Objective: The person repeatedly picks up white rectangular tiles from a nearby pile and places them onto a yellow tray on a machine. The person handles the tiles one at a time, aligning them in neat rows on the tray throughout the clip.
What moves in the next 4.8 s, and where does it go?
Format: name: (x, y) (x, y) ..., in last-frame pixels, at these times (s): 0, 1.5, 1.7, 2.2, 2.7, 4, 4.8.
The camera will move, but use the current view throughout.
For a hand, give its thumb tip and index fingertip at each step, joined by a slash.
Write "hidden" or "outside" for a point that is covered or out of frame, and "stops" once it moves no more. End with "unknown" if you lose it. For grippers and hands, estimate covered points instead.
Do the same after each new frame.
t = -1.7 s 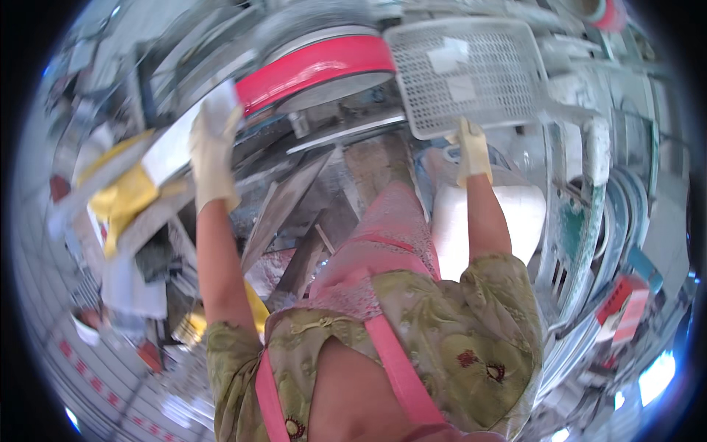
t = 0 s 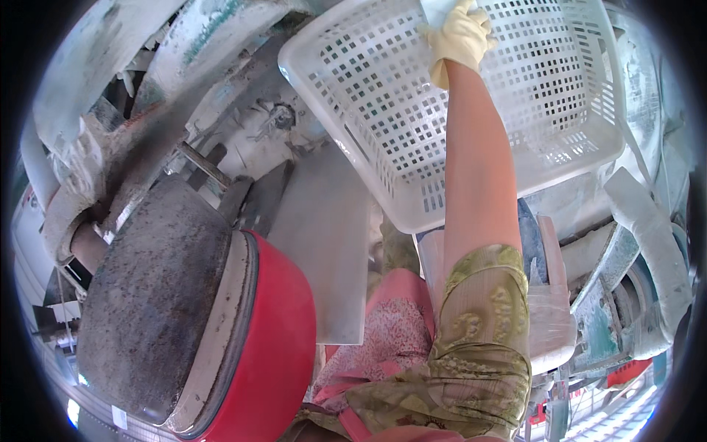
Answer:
stack of white square tiles: (442, 11) (280, 429) (281, 422) (261, 416) (266, 407) (311, 428) (416, 433)
small bunch of white tiles: hidden outside outside outside (167, 396) (147, 357) (268, 425)
left hand: (176, 409)/(154, 398) outside outside/(270, 440) outside/(256, 429) (271, 431)/(260, 410) (322, 430)/(310, 419) (428, 424)/(424, 416)
right hand: (437, 31)/(473, 4) outside outside/(268, 439) outside (201, 389)/(156, 395) (162, 342)/(137, 349) (262, 430)/(249, 415)

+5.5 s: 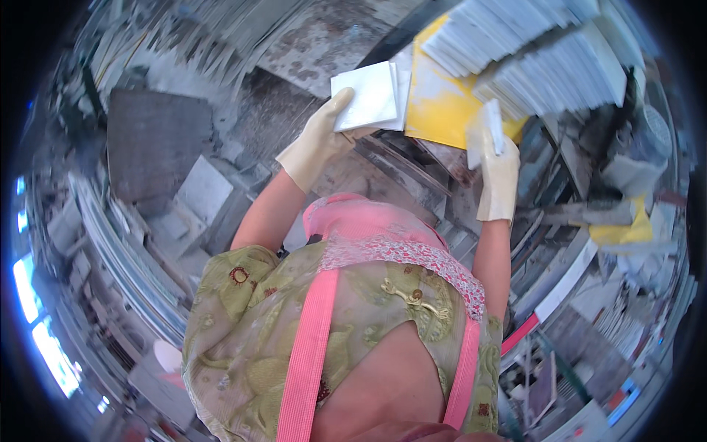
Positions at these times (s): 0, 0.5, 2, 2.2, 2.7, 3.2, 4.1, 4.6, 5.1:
stack of white square tiles: (370, 97) (409, 97) (469, 109) (469, 123) (474, 130) (478, 129) (425, 89) (423, 82) (445, 102)
small bunch of white tiles: hidden hidden hidden hidden hidden hidden (534, 327) (531, 321) (542, 301)
left hand: (347, 90)/(359, 88) (389, 89)/(399, 90) (471, 121)/(455, 103) (462, 117)/(462, 110) (452, 113)/(486, 100) (456, 132)/(481, 123) (441, 93)/(429, 62) (438, 82)/(411, 48) (461, 110)/(442, 74)
right hand: (483, 131)/(485, 135) (477, 141)/(477, 147) (477, 126)/(469, 129) (476, 125)/(467, 127) (483, 131)/(475, 130) (489, 135)/(481, 130) (519, 290)/(531, 285) (519, 319)/(537, 320) (520, 304)/(549, 299)

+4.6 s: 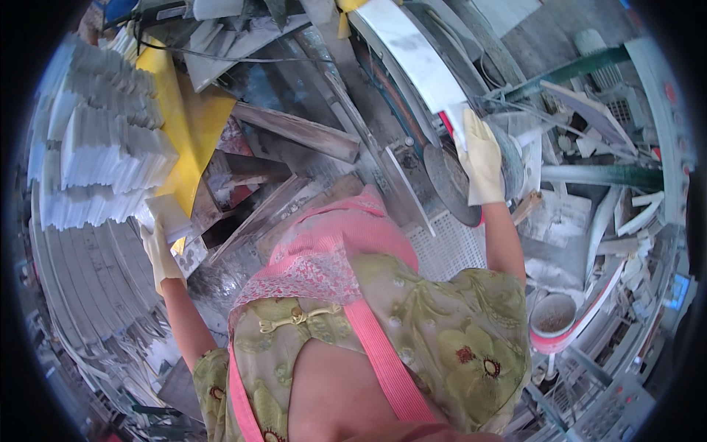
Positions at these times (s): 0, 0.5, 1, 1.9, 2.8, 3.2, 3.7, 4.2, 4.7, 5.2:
small bunch of white tiles: (460, 119) (440, 93) (383, 91) hidden hidden hidden hidden hidden hidden hidden
small bunch of white tiles: hidden hidden hidden (422, 68) (406, 41) (386, 22) (172, 187) (174, 209) hidden hidden
small bunch of white tiles: hidden hidden hidden hidden hidden hidden (363, 22) (363, 22) (380, 12) (384, 14)
left hand: (158, 213)/(143, 219) (161, 215)/(149, 213) (171, 201)/(162, 216) (162, 207)/(144, 212) (161, 213)/(143, 223) (170, 206)/(147, 215) (172, 197)/(155, 206) (180, 195)/(137, 203) (181, 213)/(142, 219) (178, 212)/(145, 221)
right hand: (457, 134)/(467, 106) (441, 124)/(444, 79) (378, 70)/(383, 72) (346, 90)/(338, 75) (409, 71)/(403, 34) (405, 46)/(408, 27) (182, 176)/(195, 170) (203, 237)/(195, 197) (365, 10)/(384, 5) (366, 20)/(391, 6)

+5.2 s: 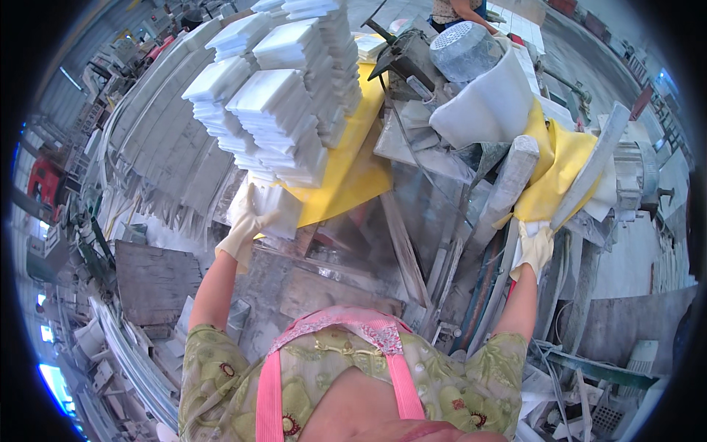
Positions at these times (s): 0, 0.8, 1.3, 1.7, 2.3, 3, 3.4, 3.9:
small bunch of white tiles: (534, 235) (518, 297) (514, 311) (519, 300) (522, 292) (290, 208) (283, 214) hidden
left hand: (279, 214)/(252, 183) (276, 206)/(256, 178) (280, 207)/(257, 177) (282, 209)/(255, 178) (288, 210)/(259, 177) (289, 203)/(262, 180) (292, 202)/(267, 185) (300, 215)/(262, 188)
right hand: (520, 225)/(544, 229) (509, 298)/(537, 293) (497, 335)/(514, 323) (508, 321)/(527, 299) (518, 299)/(537, 286) (296, 207)/(309, 207) (283, 244)/(314, 208) (277, 253)/(302, 214)

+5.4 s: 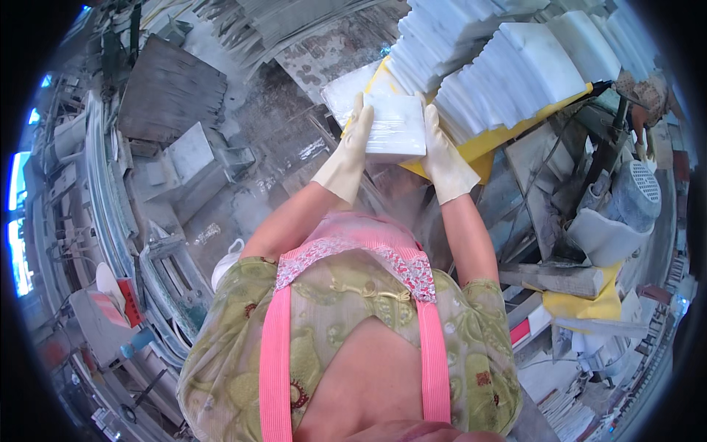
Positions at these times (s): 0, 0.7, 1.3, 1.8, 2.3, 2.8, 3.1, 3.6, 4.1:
stack of white square tiles: (394, 127) (397, 130) (409, 134) (349, 67) outside outside outside stops
left hand: (371, 107)/(360, 93) (379, 154)/(404, 86) (391, 156)/(414, 96) (304, 70)/(347, 21) outside unknown
right hand: (425, 107)/(416, 92) (425, 102)/(413, 90) (451, 145)/(442, 132) (366, 61)/(367, 66) outside outside outside outside unknown

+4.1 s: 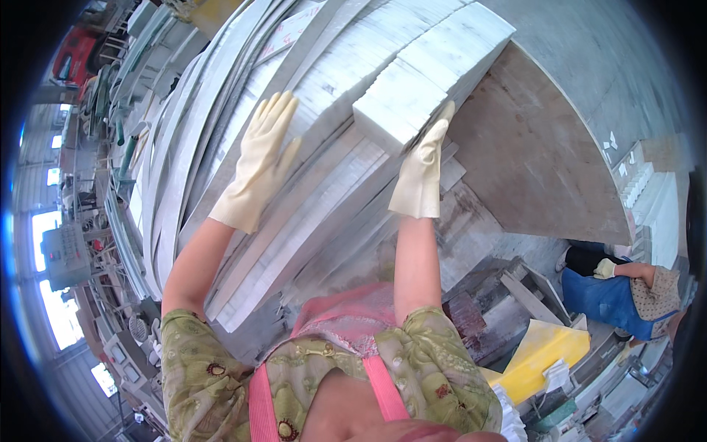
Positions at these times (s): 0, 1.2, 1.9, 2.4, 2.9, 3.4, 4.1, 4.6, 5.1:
left hand: (297, 138)/(298, 97) (296, 147)/(295, 117) (293, 147)/(291, 118) (295, 145)/(294, 117) (374, 124)/(357, 108) (343, 138)/(340, 105) (319, 135)/(308, 99) stops
right hand: (442, 109)/(452, 90) (377, 113)/(425, 65) (460, 78)/(463, 79) (387, 119)/(419, 69) (381, 125)/(418, 77) (406, 79)/(434, 44) (505, 114)/(490, 116) (469, 117)/(475, 112) (467, 118)/(458, 108)

